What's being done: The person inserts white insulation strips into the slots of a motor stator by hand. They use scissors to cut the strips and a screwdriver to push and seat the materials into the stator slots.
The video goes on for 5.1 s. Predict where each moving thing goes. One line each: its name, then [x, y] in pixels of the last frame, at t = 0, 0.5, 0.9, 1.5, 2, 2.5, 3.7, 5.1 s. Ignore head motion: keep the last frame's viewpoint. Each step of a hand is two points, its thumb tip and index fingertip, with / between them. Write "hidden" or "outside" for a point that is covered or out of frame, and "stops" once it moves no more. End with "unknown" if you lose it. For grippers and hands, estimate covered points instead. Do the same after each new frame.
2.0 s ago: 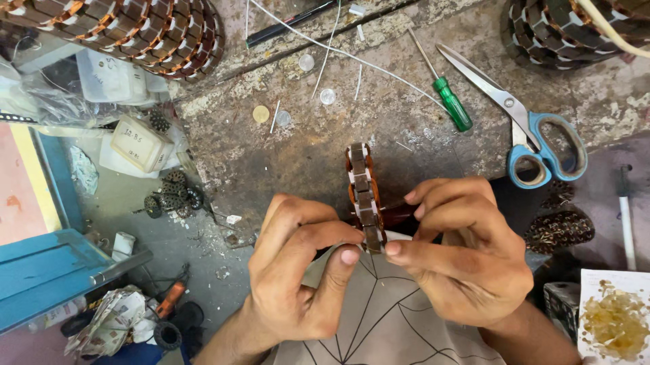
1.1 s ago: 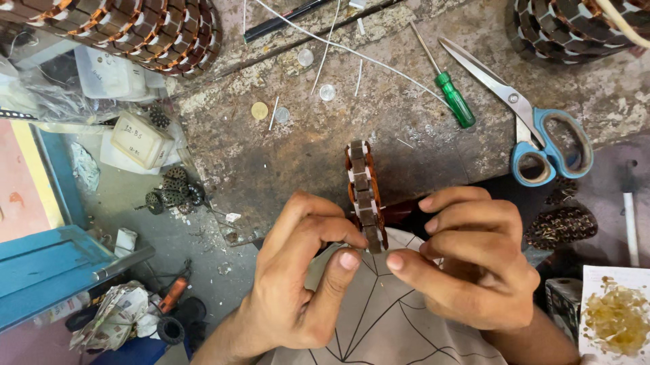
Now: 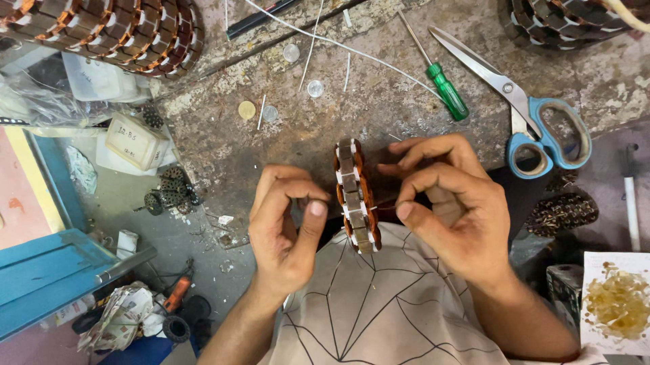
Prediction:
copper-wound motor stator: [356, 196] [358, 195] [358, 196] [358, 189] [378, 181] [369, 181] [370, 186] [354, 168]
left hand: [321, 200]/[321, 195] [325, 205]/[323, 200] [328, 209]/[327, 200] [334, 216]/[332, 201] [335, 211]/[330, 198] [277, 204]/[272, 206] [267, 187]/[261, 188] [286, 213]/[288, 207]
right hand: [398, 203]/[399, 200] [400, 200]/[402, 198] [394, 204]/[396, 198] [392, 206]/[399, 193] [395, 199]/[399, 187] [369, 197]/[368, 173] [370, 186]/[356, 178] [358, 162]/[340, 133]

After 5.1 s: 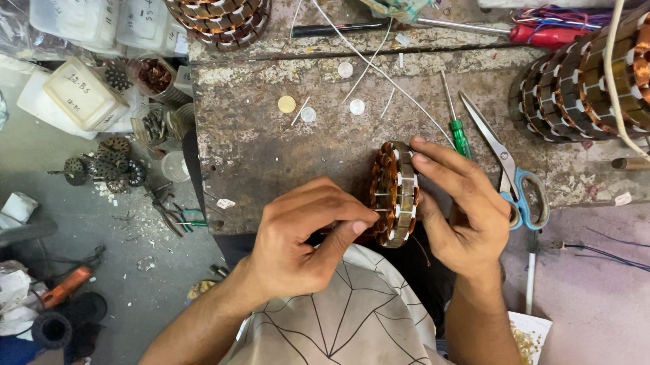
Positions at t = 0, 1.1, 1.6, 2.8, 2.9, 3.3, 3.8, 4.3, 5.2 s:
copper-wound motor stator: [394, 195] [380, 206] [379, 209] [395, 209] stops
short white insulation sleeve: [388, 102] [388, 102] [388, 102] hidden hidden [461, 193] [439, 218] [437, 216] [445, 220]
left hand: [360, 220]/[367, 215] [398, 265]/[407, 184] [381, 227]/[386, 168] [381, 278]/[361, 203] [383, 279]/[364, 195] [390, 262]/[368, 171] [387, 216]/[377, 201] [399, 221]/[385, 205] [401, 222]/[404, 203]
right hand: [419, 189]/[423, 160] outside outside [411, 122]/[400, 113] [416, 126]/[403, 111] [487, 208]/[489, 197] [455, 230]/[494, 199] [451, 229]/[491, 194] [452, 225]/[482, 200]

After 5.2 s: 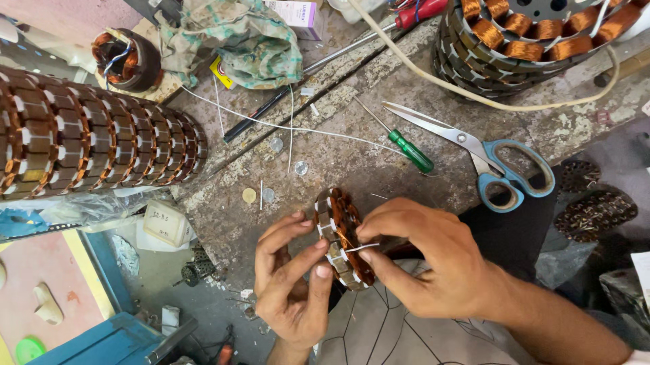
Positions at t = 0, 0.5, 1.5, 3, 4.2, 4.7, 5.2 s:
copper-wound motor stator: [344, 239] [350, 244] [355, 235] [333, 252] [348, 249] [348, 249] [343, 250]
short white insulation sleeve: [362, 246] [355, 258] [381, 242] [319, 280] hidden [353, 275] [351, 271]
left hand: [326, 265]/[322, 246] [368, 301]/[325, 252] [364, 299]/[321, 252] [345, 341]/[277, 281] [325, 280]/[313, 278] [345, 269]/[325, 263] [352, 274]/[328, 265]
right hand: [365, 251]/[365, 227] [365, 249]/[365, 245] [387, 251]/[384, 227] [360, 269]/[355, 214] [352, 275]/[339, 248] [406, 273]/[404, 247] [389, 261]/[394, 250]

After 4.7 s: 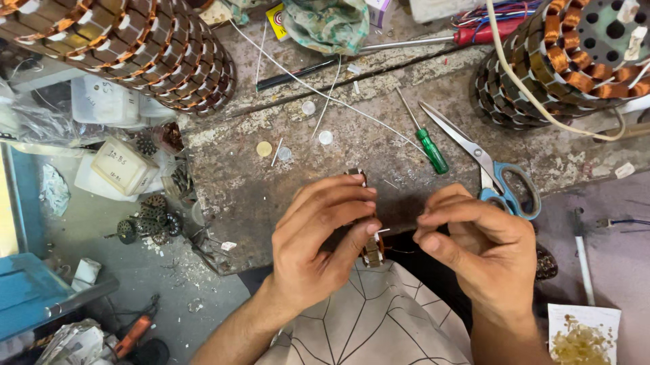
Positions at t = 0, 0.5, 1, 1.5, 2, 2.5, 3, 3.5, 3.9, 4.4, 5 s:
short white insulation sleeve: [380, 231] [379, 228] [378, 220] [379, 222] [377, 220] [367, 217] [366, 215] [369, 217] stops
left hand: [376, 224]/[368, 207] [380, 231]/[370, 210] [368, 223]/[364, 213] [369, 225]/[365, 215] [353, 222]/[360, 210] [347, 227]/[342, 206] [346, 221]/[343, 212] [344, 217]/[342, 214] stops
right hand: [424, 243]/[427, 221] [407, 232]/[418, 221] [407, 221]/[419, 214] [403, 223]/[416, 213] [396, 244]/[406, 195] [405, 218]/[412, 202] [404, 212]/[406, 202] [388, 223]/[394, 210] [383, 221]/[390, 208] [383, 218]/[393, 214] [380, 216]/[390, 207]

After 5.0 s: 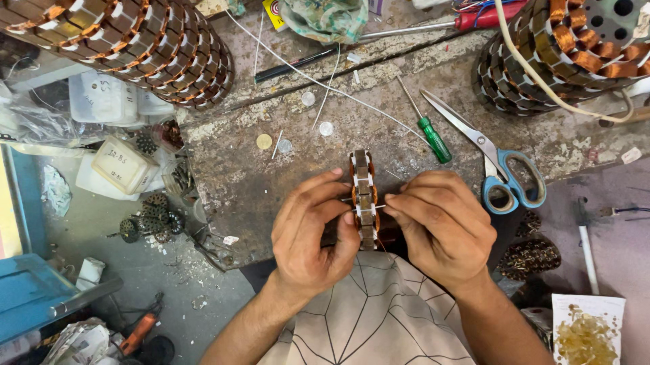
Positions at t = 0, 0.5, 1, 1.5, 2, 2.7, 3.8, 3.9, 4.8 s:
short white insulation sleeve: [373, 207] [371, 209] [371, 208] [370, 206] [371, 208] [369, 211] [360, 209] [359, 208] [352, 207]
right hand: [384, 202]/[394, 193] [384, 208]/[395, 201] [389, 211]/[392, 202] [388, 219]/[395, 197] [389, 208]/[398, 197] [388, 205]/[397, 204] [385, 206]/[386, 203] stops

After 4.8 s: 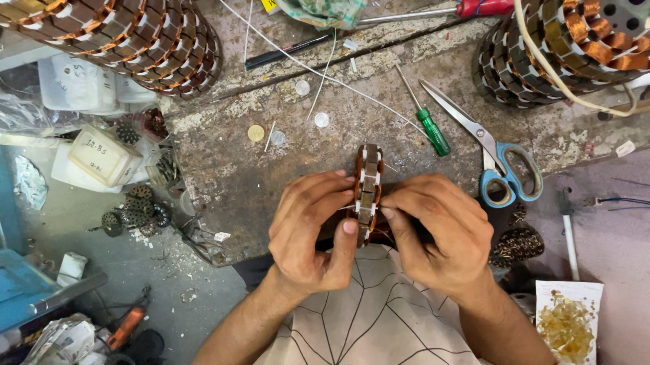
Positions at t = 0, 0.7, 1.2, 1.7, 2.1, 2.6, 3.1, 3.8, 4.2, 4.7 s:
right hand: [385, 203]/[391, 195] [386, 209]/[391, 201] [393, 205]/[401, 200] [383, 209]/[397, 203] [386, 206]/[393, 198] [387, 199]/[394, 195] [390, 202]/[398, 191] [395, 209]/[407, 193] [391, 199]/[400, 191] [386, 198]/[396, 192]

